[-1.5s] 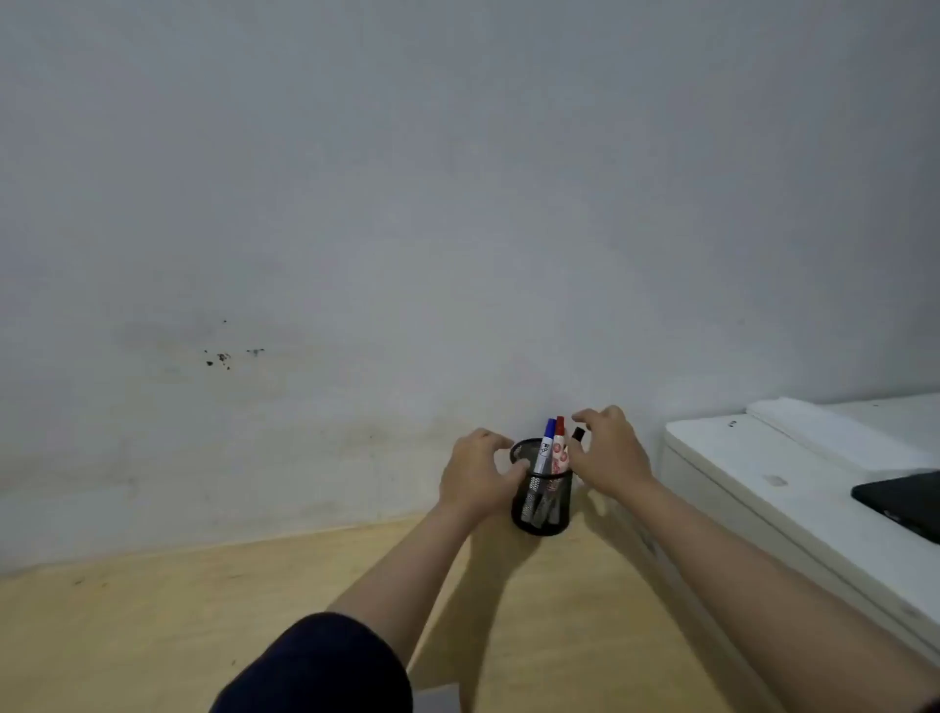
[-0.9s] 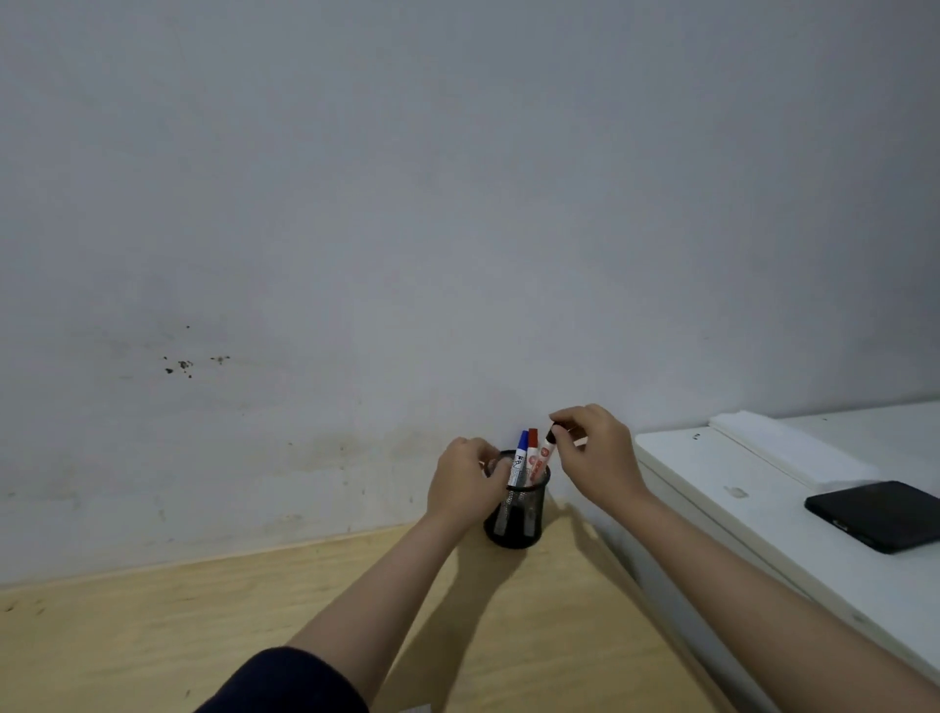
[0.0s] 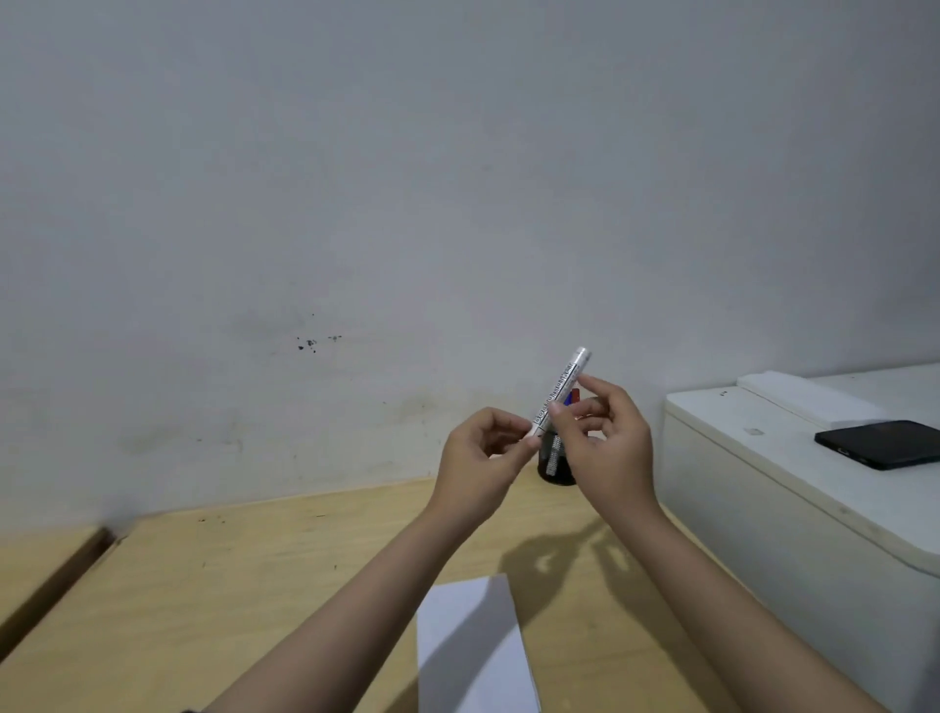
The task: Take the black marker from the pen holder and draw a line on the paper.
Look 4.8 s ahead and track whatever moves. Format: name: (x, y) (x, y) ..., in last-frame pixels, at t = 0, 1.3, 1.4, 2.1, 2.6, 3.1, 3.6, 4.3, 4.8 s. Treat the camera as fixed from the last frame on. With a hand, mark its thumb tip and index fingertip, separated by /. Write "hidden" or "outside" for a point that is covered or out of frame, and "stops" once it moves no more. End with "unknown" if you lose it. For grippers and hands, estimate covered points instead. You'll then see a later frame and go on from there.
black marker: (558, 398) (593, 470) (601, 467) (513, 511) (477, 531) (471, 556) (468, 560) (479, 549) (489, 542)
black marker cap: hidden (492, 541) (467, 561) (403, 565) stops
left hand: (538, 439)/(530, 434) (476, 546)/(494, 546) (457, 569)/(470, 557) (396, 570)/(413, 555) (423, 638)/(424, 624) (428, 641)/(428, 628) (427, 643)/(428, 636) (428, 644)/(427, 636) (419, 556)/(419, 543)
right hand: (554, 404)/(573, 378) (565, 464)/(559, 467) (574, 455)/(567, 457) (493, 506)/(492, 513) (441, 522)/(453, 529) (435, 550)/(454, 563) (433, 563)/(449, 571) (440, 546)/(460, 558) (453, 512)/(460, 536)

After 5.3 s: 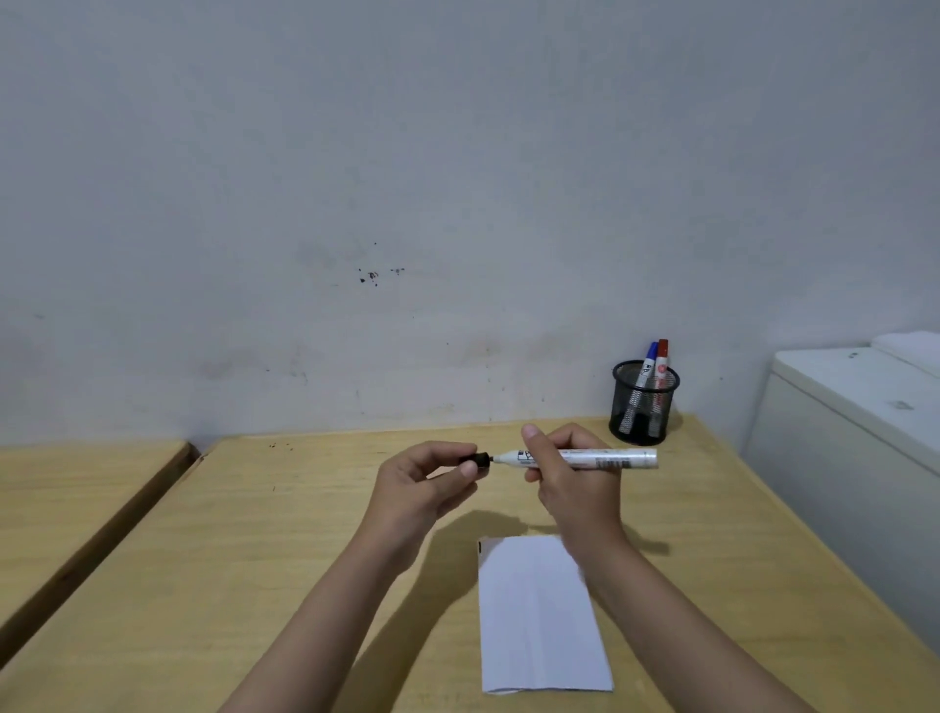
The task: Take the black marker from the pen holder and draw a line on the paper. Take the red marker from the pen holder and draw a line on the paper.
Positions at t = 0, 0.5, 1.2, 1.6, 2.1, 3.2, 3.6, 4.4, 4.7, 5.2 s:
black marker: (574, 459) (567, 441) (534, 469) (681, 389) (671, 373) (652, 390) stops
red marker: (658, 388) (658, 388) (658, 388) (658, 388) (658, 388) (662, 352) (570, 374) (567, 419) (608, 420) (603, 461)
black marker cap: (476, 460) (465, 464) (489, 451) (681, 334) (684, 334) (668, 353) stops
red marker cap: (662, 347) (662, 347) (662, 347) (662, 347) (662, 347) (663, 367) (538, 438) (487, 451) (475, 459) (474, 512)
left hand: (474, 472)/(477, 457) (465, 476)/(467, 458) (493, 447)/(495, 434) (610, 386)/(608, 373) (647, 380)/(630, 367) (645, 351)/(657, 357) (556, 407)/(553, 397) (487, 455)/(502, 456) (465, 459)/(484, 455) (471, 520)/(479, 511)
right hand: (525, 425)/(542, 460) (492, 424)/(527, 456) (515, 474)/(514, 439) (678, 362)/(675, 310) (678, 351)/(679, 329) (673, 365)/(670, 345) (595, 397)/(609, 368) (506, 428)/(503, 440) (550, 425)/(544, 427) (547, 471)/(545, 473)

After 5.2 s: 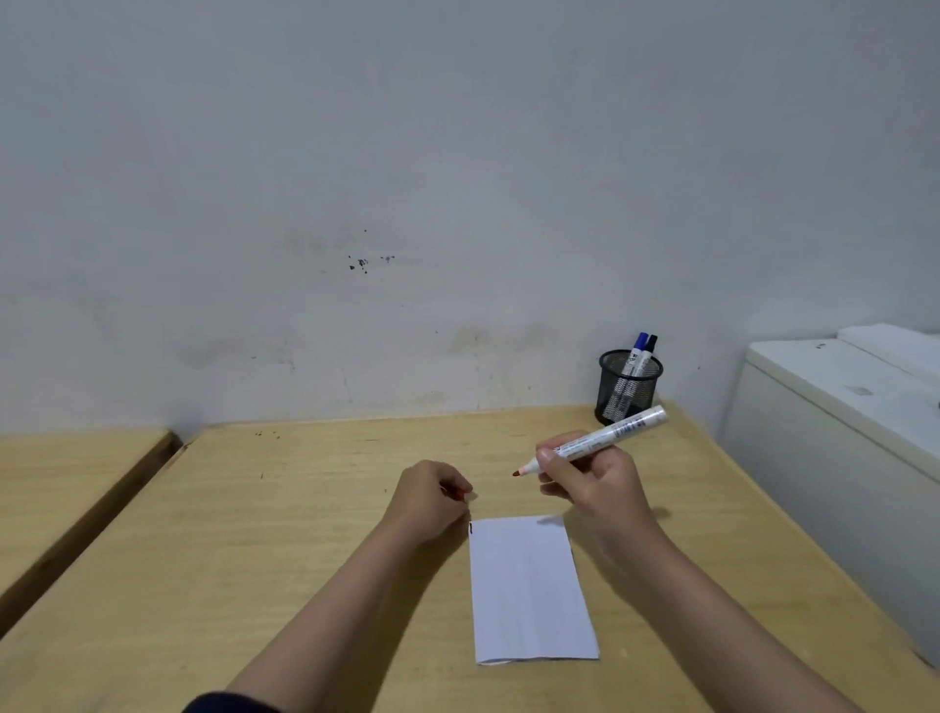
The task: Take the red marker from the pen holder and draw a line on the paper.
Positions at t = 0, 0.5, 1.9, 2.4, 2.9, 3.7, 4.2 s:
red marker: (593, 441) (564, 465) (522, 492) (542, 490) (544, 478) (557, 455) (533, 426)
red marker cap: (464, 495) (459, 498) (459, 498) (459, 498) (465, 483) (478, 456) (488, 408)
left hand: (461, 503)/(469, 494) (472, 543)/(460, 531) (491, 568)/(480, 548) (490, 566)/(479, 552) (457, 496)/(476, 488) (473, 464)/(480, 447) (488, 402)/(491, 395)
right hand: (538, 452)/(536, 454) (504, 475)/(518, 483) (479, 502)/(501, 510) (485, 480)/(510, 494) (498, 459)/(501, 463) (514, 428)/(504, 451) (530, 437)/(540, 429)

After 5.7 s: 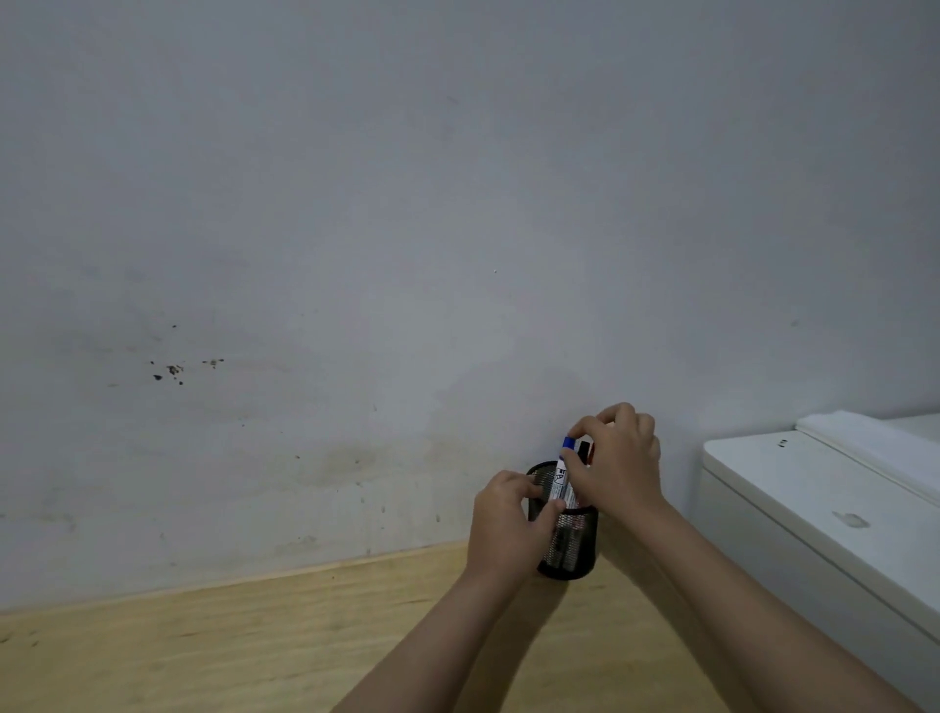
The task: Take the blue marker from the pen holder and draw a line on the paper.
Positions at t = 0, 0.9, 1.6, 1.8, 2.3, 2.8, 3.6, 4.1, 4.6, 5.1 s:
blue marker: (557, 490) outside outside outside outside outside outside outside outside outside
blue marker cap: (568, 444) outside outside outside outside outside stops
left hand: (559, 491)/(545, 486) (388, 706)/(405, 659) outside outside outside outside outside outside outside outside
right hand: (567, 450)/(573, 438) outside/(495, 694) outside outside outside outside outside outside outside (346, 711)/outside

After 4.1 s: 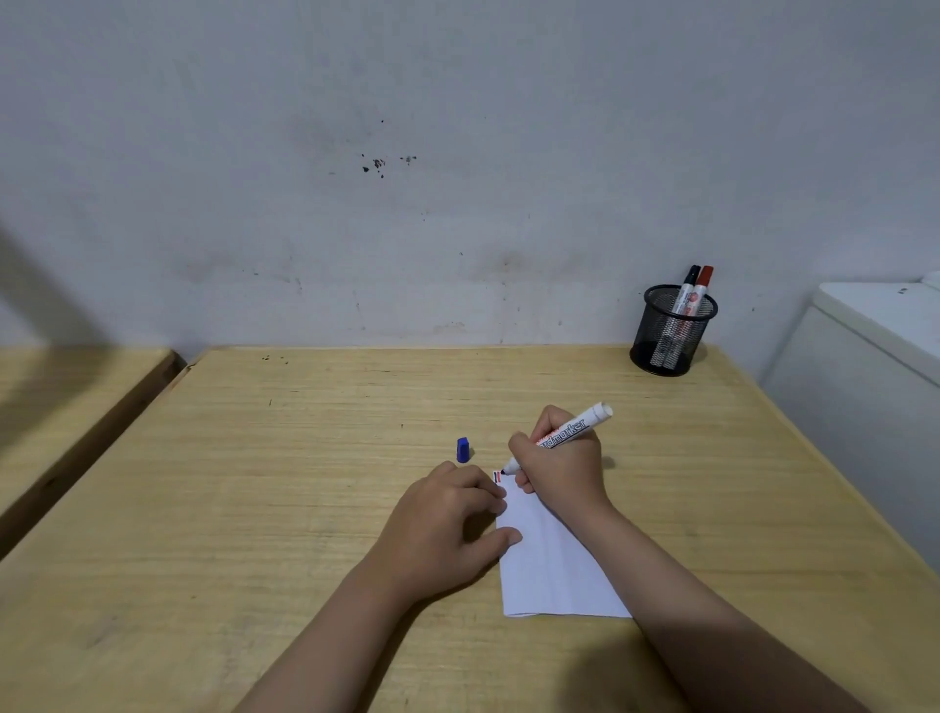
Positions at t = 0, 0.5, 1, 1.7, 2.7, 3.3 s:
blue marker: (560, 437) (568, 436) (583, 430) (598, 417) (595, 397) (787, 229)
blue marker cap: (463, 450) (463, 450) (463, 450) (488, 413) (539, 386) (839, 178)
left hand: (519, 532)/(508, 509) (520, 532)/(509, 507) (470, 453)/(478, 415) (486, 428)/(494, 409) (542, 390)/(548, 375) (688, 307)/(664, 285)
right hand: (519, 440)/(537, 450) (525, 438)/(547, 447) (532, 396)/(540, 419) (552, 373)/(547, 415) (580, 410)/(595, 387) (801, 206)/(841, 166)

